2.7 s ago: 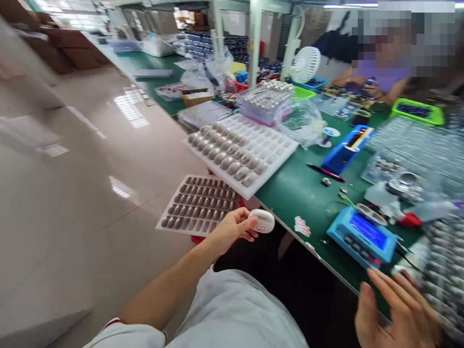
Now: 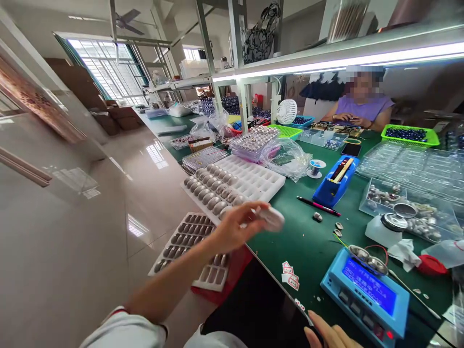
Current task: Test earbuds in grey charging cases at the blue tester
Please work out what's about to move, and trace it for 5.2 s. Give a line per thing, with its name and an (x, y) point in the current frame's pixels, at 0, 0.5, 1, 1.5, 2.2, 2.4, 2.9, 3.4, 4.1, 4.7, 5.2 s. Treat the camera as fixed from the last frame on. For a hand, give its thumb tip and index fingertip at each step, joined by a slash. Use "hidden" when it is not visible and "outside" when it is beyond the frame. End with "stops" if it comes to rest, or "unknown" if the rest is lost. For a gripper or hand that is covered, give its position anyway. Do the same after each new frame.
grey charging case: (270, 217) (236, 179) (233, 183) (238, 184) stops
left hand: (264, 223)/(269, 208) (238, 177)/(241, 174) (233, 187)/(243, 184) (311, 270)/(329, 265) (361, 252)/(366, 253) (362, 250)/(368, 254) (362, 250)/(366, 255) (363, 246)/(368, 255) (366, 248)/(371, 255) (361, 246)/(370, 249) (361, 252)/(363, 249)

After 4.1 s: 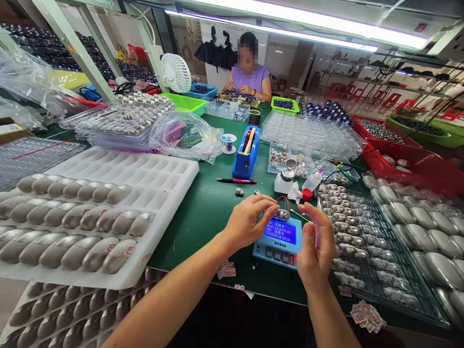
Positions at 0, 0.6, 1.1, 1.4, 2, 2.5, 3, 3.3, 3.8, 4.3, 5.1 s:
silver earbud: (277, 213) (275, 212) (275, 211) (273, 205) (199, 310) (234, 311) (237, 323) (239, 328) (236, 326) (255, 251) (274, 212)
silver earbud: (285, 215) (285, 215) (283, 212) (291, 209) (296, 311) (282, 308) (297, 313) (298, 324) (293, 327) (316, 306) (299, 251)
left hand: (276, 208)/(280, 211) (273, 207)/(278, 206) (274, 210)/(275, 207) (273, 207)/(273, 205) (199, 313)/(196, 302) (236, 321)/(239, 296) (242, 338)/(242, 313) (244, 342)/(244, 309) (241, 339)/(243, 307) (256, 254)/(260, 241) (269, 207)/(275, 200)
right hand: (308, 225)/(305, 208) (304, 219)/(295, 207) (288, 213)/(284, 208) (297, 211)/(293, 207) (308, 312)/(299, 309) (289, 313)/(280, 292) (309, 326)/(294, 298) (315, 333)/(296, 302) (308, 335)/(288, 307) (329, 321)/(315, 289) (304, 249)/(296, 247)

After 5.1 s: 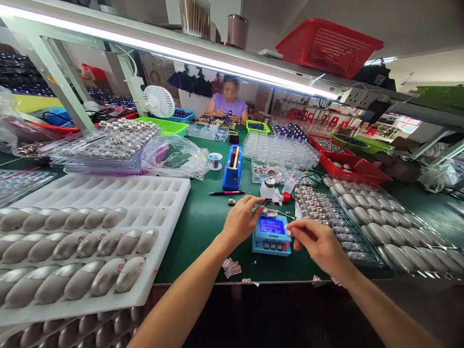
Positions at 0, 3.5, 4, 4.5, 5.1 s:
silver earbud: (289, 231) (269, 211) (273, 211) stops
left hand: (261, 207)/(265, 201) (252, 200)/(255, 188) (263, 209)/(267, 207) stops
right hand: (292, 228)/(286, 230) (255, 275)/(243, 264) (278, 207)/(273, 202) (286, 203)/(278, 198) (284, 205)/(278, 200)

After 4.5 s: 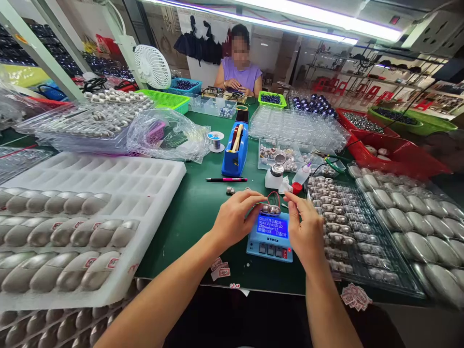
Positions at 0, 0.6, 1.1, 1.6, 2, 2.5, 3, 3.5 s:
silver earbud: (266, 208) (266, 207) (265, 207) (266, 208) (263, 209) (213, 275) (223, 321) (222, 328)
silver earbud: (275, 209) (275, 209) (275, 209) (274, 210) (273, 211) (296, 299) (283, 308) (280, 311)
left hand: (259, 205)/(267, 201) (259, 205)/(265, 200) (256, 202)/(265, 198) (262, 207)/(267, 202) (263, 207)/(266, 203) (213, 272)/(213, 263) (231, 333)/(230, 304) (232, 335)/(231, 314)
right hand: (292, 202)/(284, 193) (290, 204)/(283, 195) (298, 203)/(298, 188) (282, 205)/(273, 202) (280, 205)/(273, 201) (311, 296)/(293, 283) (289, 311)/(278, 291) (286, 316)/(277, 289)

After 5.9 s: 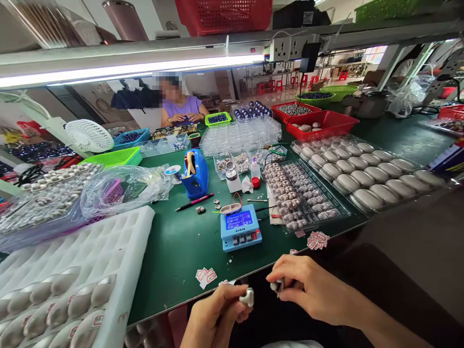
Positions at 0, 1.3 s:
left hand: (249, 291)/(256, 291) outside
right hand: (283, 289)/(269, 286) (254, 262)/(243, 244)

